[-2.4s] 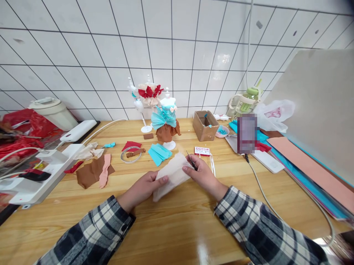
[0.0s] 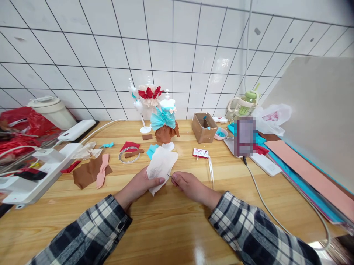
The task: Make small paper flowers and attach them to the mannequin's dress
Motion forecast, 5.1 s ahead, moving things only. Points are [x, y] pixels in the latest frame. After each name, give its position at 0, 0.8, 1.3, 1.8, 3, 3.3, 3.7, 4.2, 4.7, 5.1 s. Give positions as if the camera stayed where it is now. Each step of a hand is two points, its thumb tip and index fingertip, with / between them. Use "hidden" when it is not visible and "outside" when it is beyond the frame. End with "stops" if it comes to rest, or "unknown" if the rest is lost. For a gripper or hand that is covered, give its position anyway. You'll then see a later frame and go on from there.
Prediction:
left hand: [165, 180]/[165, 173] [167, 180]/[166, 171] [167, 180]/[165, 172] [170, 182]/[168, 169] [164, 176]/[167, 162] [166, 179]/[169, 165] [167, 181]/[171, 168] [169, 183]/[173, 168] [168, 183]/[172, 165] [167, 181]/[171, 163]

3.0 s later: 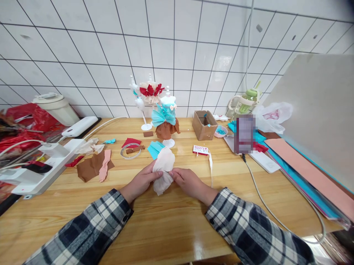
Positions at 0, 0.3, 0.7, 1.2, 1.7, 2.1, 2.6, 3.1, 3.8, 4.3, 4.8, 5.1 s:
cream crepe paper piece: [165, 163] [165, 163] [166, 163] [166, 163] [169, 162] [168, 161] [173, 161] [177, 158] stops
small black thread snips: [169, 172] [168, 173] [169, 174] [168, 173] [168, 173] [169, 173] [172, 172] [175, 166] [173, 168] stops
left hand: [164, 171]/[167, 158] [165, 173]/[169, 161] [167, 176]/[171, 163] [169, 177]/[173, 163] [168, 177]/[172, 161] [167, 176]/[171, 158] [171, 176]/[174, 161] [168, 169]/[167, 164] [170, 169]/[169, 168] [169, 168]/[169, 172] [170, 170]/[169, 174] [169, 171]/[168, 175]
right hand: [170, 173]/[172, 182] [169, 173]/[174, 183] [169, 173]/[174, 184] [169, 172]/[171, 182] [169, 173]/[170, 182] [170, 172]/[171, 183] [171, 170]/[170, 181] [176, 165]/[179, 176] [172, 165]/[170, 175] [171, 166]/[171, 177] stops

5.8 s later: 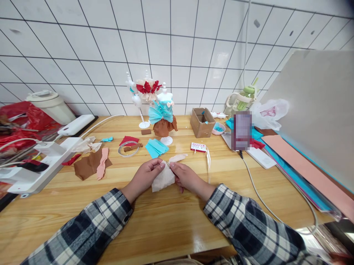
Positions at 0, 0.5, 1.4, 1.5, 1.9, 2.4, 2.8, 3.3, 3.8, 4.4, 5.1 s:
cream crepe paper piece: [178, 158] [182, 155] [168, 167] [168, 167] [167, 166] [170, 166] [170, 165] stops
cream crepe paper piece: [163, 179] [149, 168] [137, 164] stops
small black thread snips: [169, 165] [178, 165] [181, 168] [182, 164] [184, 159] [183, 157] [190, 155] stops
long thin white strip: [209, 163] [209, 163] [209, 163] [209, 163] [209, 163] [209, 163] [209, 163] [210, 189] [218, 169] [216, 185] [217, 181]
left hand: [166, 165]/[164, 169] [151, 156]/[148, 156] [163, 178]/[167, 174] [162, 179]/[166, 173] [165, 179]/[165, 180] [164, 178]/[166, 181] [166, 177]/[167, 179] [164, 173]/[165, 175] [165, 172]/[166, 171] [192, 162]/[192, 159] [196, 162]/[193, 158]
right hand: [169, 163]/[171, 174] [175, 164]/[175, 176] [182, 170]/[176, 168] [184, 166]/[179, 164] [187, 162]/[186, 158] [184, 162]/[181, 158] [174, 175]/[173, 177] [189, 157]/[189, 158] [212, 150]/[214, 155] [196, 152]/[196, 149] [201, 145]/[199, 147]

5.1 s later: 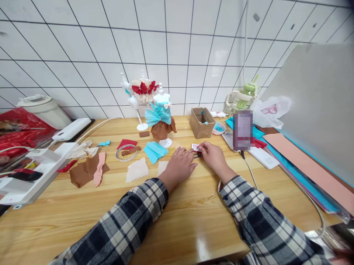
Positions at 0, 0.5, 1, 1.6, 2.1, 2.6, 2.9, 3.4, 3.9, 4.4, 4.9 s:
long thin white strip: [219, 186] [218, 180] [217, 173] stops
short thin white strip: hidden [172, 174] [172, 173] [170, 169] [172, 174] [174, 176] [178, 168] [172, 173] [173, 182] stops
left hand: [196, 165]/[193, 160] [182, 173]/[182, 175] [172, 174]/[171, 175] [168, 169]/[166, 171] [172, 175]/[171, 177] [174, 177]/[172, 180] [173, 177]/[170, 180] [170, 175]/[166, 177] [174, 185]/[171, 187] [173, 181]/[170, 184] [174, 181]/[171, 184]
right hand: [201, 147]/[200, 148] [194, 152]/[194, 154] [176, 171]/[177, 175] [177, 169]/[172, 166] [175, 173]/[173, 174] [174, 174]/[176, 174] [182, 163]/[183, 164] [196, 148]/[199, 149] [206, 115]/[206, 112] [206, 121]/[204, 120] [209, 123]/[205, 123]

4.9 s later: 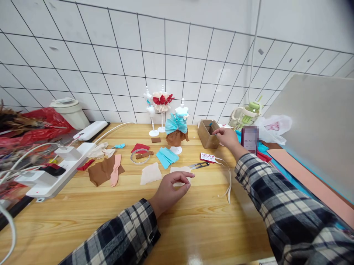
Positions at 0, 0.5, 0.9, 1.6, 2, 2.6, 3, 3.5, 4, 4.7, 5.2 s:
long thin white strip: [230, 179] [230, 179] [230, 179] [230, 179] [230, 179] [230, 179] [228, 193] [228, 193] [229, 191] [231, 177] [231, 177]
short thin white strip: [189, 183] [187, 183] [187, 174] [187, 176] [189, 179] [190, 173] hidden hidden hidden hidden hidden
left hand: [190, 185]/[187, 187] [190, 184]/[187, 185] [183, 179]/[181, 180] [184, 178]/[182, 179] [186, 180]/[183, 182] [186, 178]/[184, 181] [193, 180]/[193, 181] [209, 169]/[207, 168] [209, 171]/[207, 170] [177, 183]/[177, 180] [177, 183]/[178, 186]
right hand: [218, 134]/[214, 133] [222, 129]/[218, 122] [193, 177]/[186, 171] [198, 168]/[193, 156] [190, 178]/[186, 176] [196, 169]/[193, 169] [213, 155]/[212, 155] [211, 157]/[209, 158] [213, 156]/[213, 150] [186, 185]/[184, 184] [184, 184]/[183, 185]

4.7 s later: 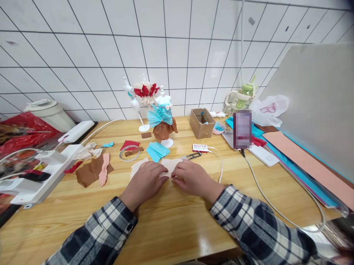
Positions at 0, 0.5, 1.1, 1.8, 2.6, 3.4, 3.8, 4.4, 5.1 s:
cream crepe paper piece: [171, 166] [167, 170] [168, 171] [169, 173] [170, 175] [168, 181] [167, 180] [171, 178] [159, 164]
small black thread snips: [192, 156] [192, 156] [192, 156] [192, 156] [192, 156] [192, 156] [192, 156] [192, 156] [183, 158]
left hand: [165, 178]/[167, 175] [166, 178]/[168, 181] [165, 179]/[167, 181] [166, 178]/[166, 180] [166, 178]/[167, 180] [170, 183]/[173, 172] [170, 181]/[171, 177] [168, 177]/[169, 179] [161, 166]/[162, 167]
right hand: [175, 179]/[174, 178] [174, 178]/[173, 179] [175, 177]/[174, 178] [176, 176]/[177, 180] [176, 176]/[177, 177] [176, 177]/[176, 178] [175, 176]/[178, 178] [176, 174]/[177, 175] [184, 163]/[182, 162]

